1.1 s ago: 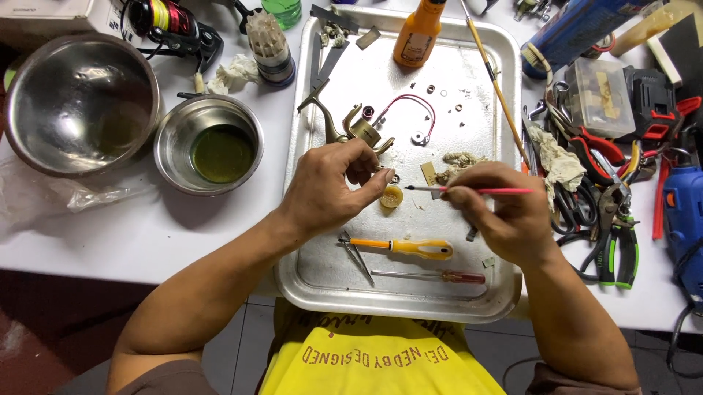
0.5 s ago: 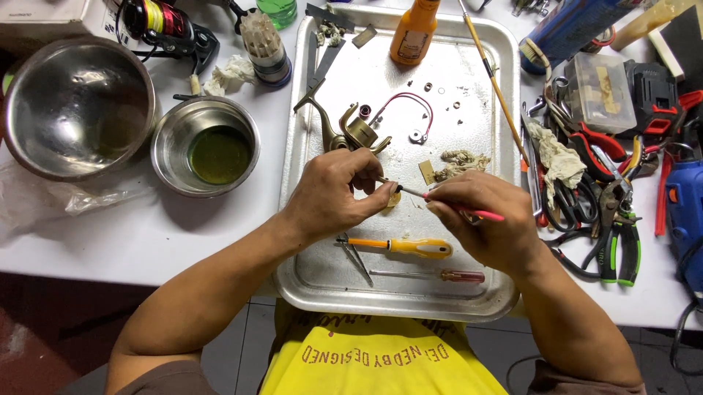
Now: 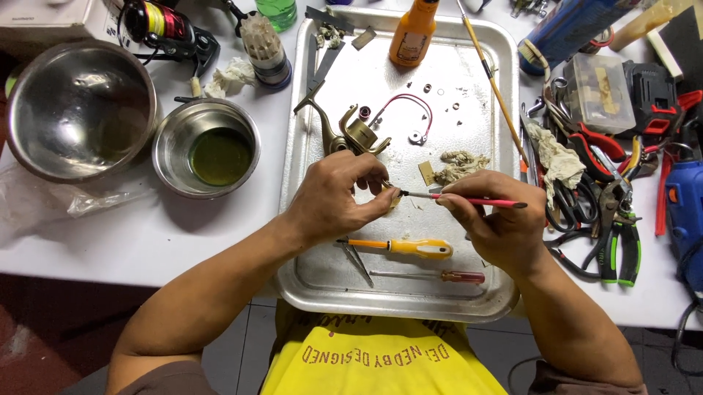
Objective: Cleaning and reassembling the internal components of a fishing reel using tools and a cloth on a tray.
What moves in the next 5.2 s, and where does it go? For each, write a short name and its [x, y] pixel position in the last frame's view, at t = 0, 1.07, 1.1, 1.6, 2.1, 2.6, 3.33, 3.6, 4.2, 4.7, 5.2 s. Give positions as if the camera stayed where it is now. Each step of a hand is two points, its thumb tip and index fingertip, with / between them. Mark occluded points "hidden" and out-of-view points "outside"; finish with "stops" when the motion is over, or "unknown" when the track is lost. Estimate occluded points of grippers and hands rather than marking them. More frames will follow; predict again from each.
small pink-handled brush: [461, 199] [451, 206] [455, 206] [458, 207] [451, 214] [454, 206] [460, 209] [457, 210] [554, 157] [458, 176] [443, 207]
small metal reel part: [391, 190] [395, 194] [396, 195] [396, 194] [396, 193] [398, 194] [401, 196] [399, 194] [338, 119] [336, 120] [371, 149]
left hand: [397, 191]/[387, 184] [397, 194]/[389, 187] [397, 194]/[388, 187] [397, 194]/[389, 187] [398, 196]/[390, 189] [399, 198]/[392, 188] [402, 196]/[397, 187] [400, 193]/[394, 185] [325, 122]/[329, 121] [336, 120]/[337, 112] [376, 164]/[376, 138]
right hand: [441, 193]/[443, 193] [433, 200]/[435, 200] [435, 198]/[436, 200] [439, 200]/[443, 203] [424, 206]/[434, 207] [436, 194]/[444, 203] [438, 202]/[443, 203] [438, 200]/[445, 205] [544, 162]/[532, 144] [456, 190]/[448, 166] [426, 210]/[425, 201]

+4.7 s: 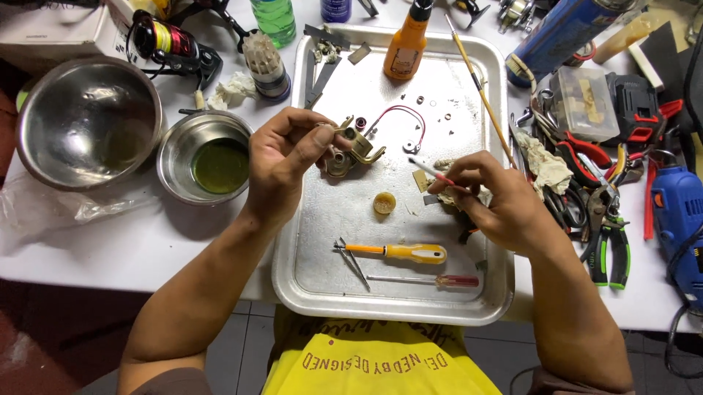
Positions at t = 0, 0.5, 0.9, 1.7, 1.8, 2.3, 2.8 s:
small pink-handled brush: [450, 182] [437, 212] [427, 222] [427, 219] [426, 218] hidden hidden
small metal reel part: [333, 129] [366, 156] [363, 157] [366, 151] [367, 156] [411, 211] [415, 210]
left hand: [333, 130]/[334, 123] [371, 171]/[370, 147] [369, 168]/[364, 151] [360, 147]/[366, 150] [361, 149]/[369, 154] [403, 204]/[412, 198] [404, 211]/[416, 206]
right hand: [448, 195]/[440, 173] [420, 215]/[420, 206] [417, 223]/[422, 215] [411, 224]/[417, 208] [411, 218]/[417, 204] [411, 218]/[411, 198] [417, 207]/[413, 202]

